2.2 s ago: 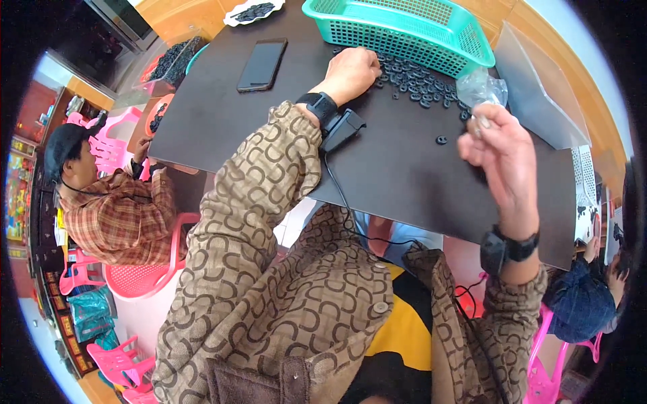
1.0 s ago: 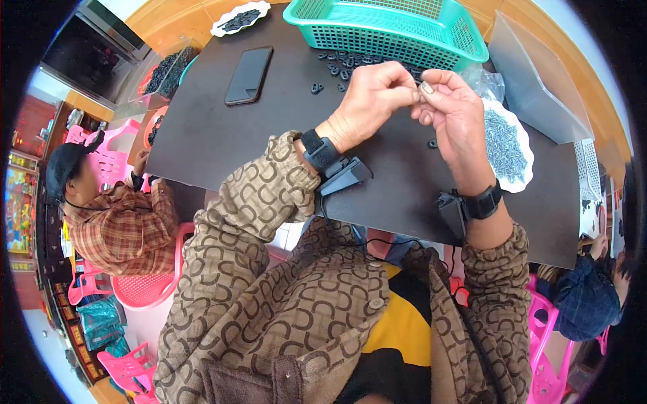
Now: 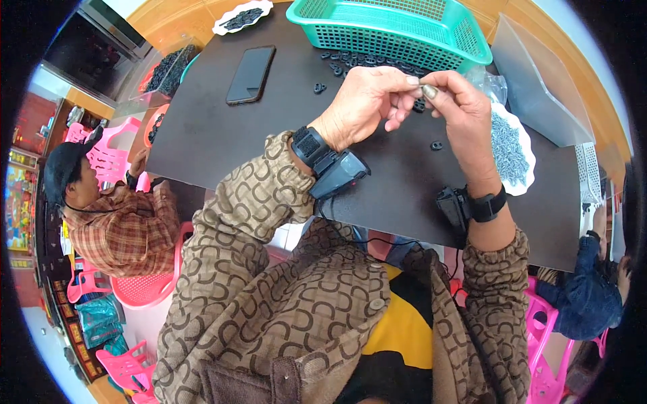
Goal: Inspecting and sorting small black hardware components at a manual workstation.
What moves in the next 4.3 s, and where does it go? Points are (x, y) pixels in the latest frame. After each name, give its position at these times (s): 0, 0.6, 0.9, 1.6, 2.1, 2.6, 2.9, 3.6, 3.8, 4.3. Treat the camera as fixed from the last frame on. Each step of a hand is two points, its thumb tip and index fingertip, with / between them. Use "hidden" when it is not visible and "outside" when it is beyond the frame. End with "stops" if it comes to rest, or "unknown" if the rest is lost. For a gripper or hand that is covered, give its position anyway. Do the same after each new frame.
small black plunger with spring: (420, 85) (415, 88) (411, 87) hidden hidden hidden hidden (430, 76) (432, 79) (426, 71)
left hand: (405, 88)/(411, 104) (403, 91)/(406, 106) (400, 92)/(401, 103) (385, 110)/(386, 100) (389, 117)/(385, 108) (387, 121)/(386, 111) (391, 105)/(390, 102) (424, 87)/(424, 87) (426, 92)/(428, 90) (411, 75)/(417, 75)
right hand: (423, 98)/(420, 96) (422, 102)/(421, 97) (419, 100)/(416, 95) (434, 80)/(429, 79) (436, 78)/(432, 78) (432, 83)/(427, 81) (433, 80)/(428, 79) (435, 81)/(434, 77) stops

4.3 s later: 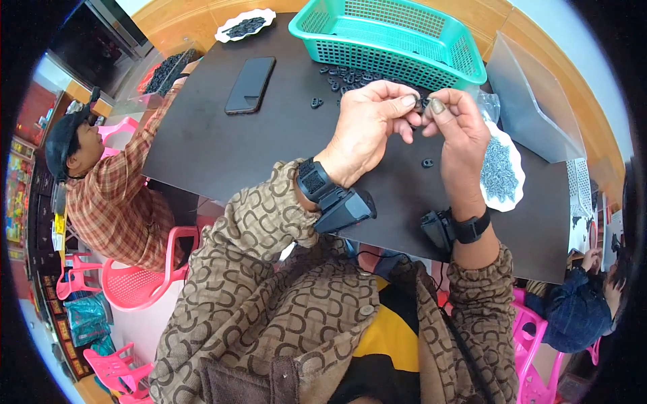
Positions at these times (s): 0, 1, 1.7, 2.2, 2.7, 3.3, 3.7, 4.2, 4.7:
left hand: (405, 108)/(410, 107) (413, 111)/(417, 101) (410, 108)/(420, 106) (411, 107)/(417, 110) (412, 107)/(416, 109) (413, 113)/(414, 115) (407, 114)/(409, 119) (412, 115)/(412, 119) (411, 121)/(409, 126)
right hand: (432, 113)/(427, 106) (426, 115)/(424, 112) (424, 116)/(424, 116) (427, 113)/(428, 112) (433, 112)/(431, 109) (427, 115)/(430, 115) (424, 113)/(421, 110) (429, 114)/(427, 116) (421, 117)/(421, 118)

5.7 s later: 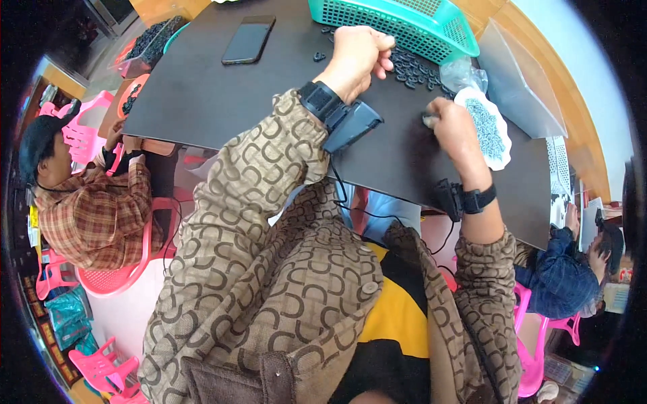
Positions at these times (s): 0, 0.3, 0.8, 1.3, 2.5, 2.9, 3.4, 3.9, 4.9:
black oval plastic cord-lock housing: (426, 118) (423, 121) (391, 64) (412, 51) (407, 56) (392, 55) (391, 64) (392, 63) (446, 31)
small black plunger with spring: hidden hidden (403, 41) (401, 19) (405, 22) (399, 28) (402, 36) (404, 37) (438, 29)
left hand: (388, 49)/(387, 57) (400, 60)/(399, 69) (390, 49)/(404, 52) (391, 27)/(407, 34) (393, 29)/(407, 35) (389, 36)/(404, 43) (390, 44)/(401, 49) (390, 44)/(404, 51) (433, 36)/(433, 43)
right hand: (431, 126)/(434, 118) (426, 132)/(433, 127) (403, 77)/(400, 69) (420, 63)/(416, 55) (406, 73)/(404, 64) (403, 72)/(396, 59) (400, 78)/(395, 72) (399, 76)/(393, 76) (446, 47)/(441, 56)

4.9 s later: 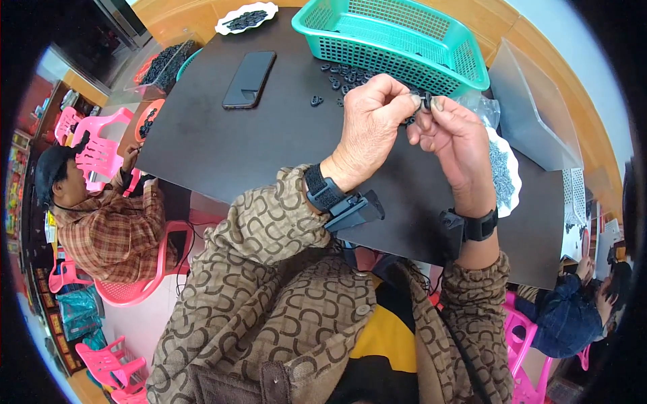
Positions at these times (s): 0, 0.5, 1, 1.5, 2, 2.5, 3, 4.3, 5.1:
black oval plastic cord-lock housing: (428, 101) (426, 104) (444, 109) (445, 104) (441, 105) (442, 105) (450, 103) (448, 128) hidden
left hand: (412, 109)/(412, 117) (413, 113)/(411, 121) (435, 124)/(442, 105) (439, 121)/(447, 101) (439, 126)/(448, 106) (437, 120)/(446, 103) (444, 119)/(451, 101) (438, 138)/(443, 135) (303, 103)/(285, 99)
right hand: (433, 111)/(426, 124) (430, 114)/(422, 120) (452, 115)/(440, 123) (455, 110)/(441, 125) (450, 113)/(431, 117) (453, 118)/(438, 120) (462, 113)/(444, 119) (447, 144)/(434, 153) (530, 180)/(532, 178)

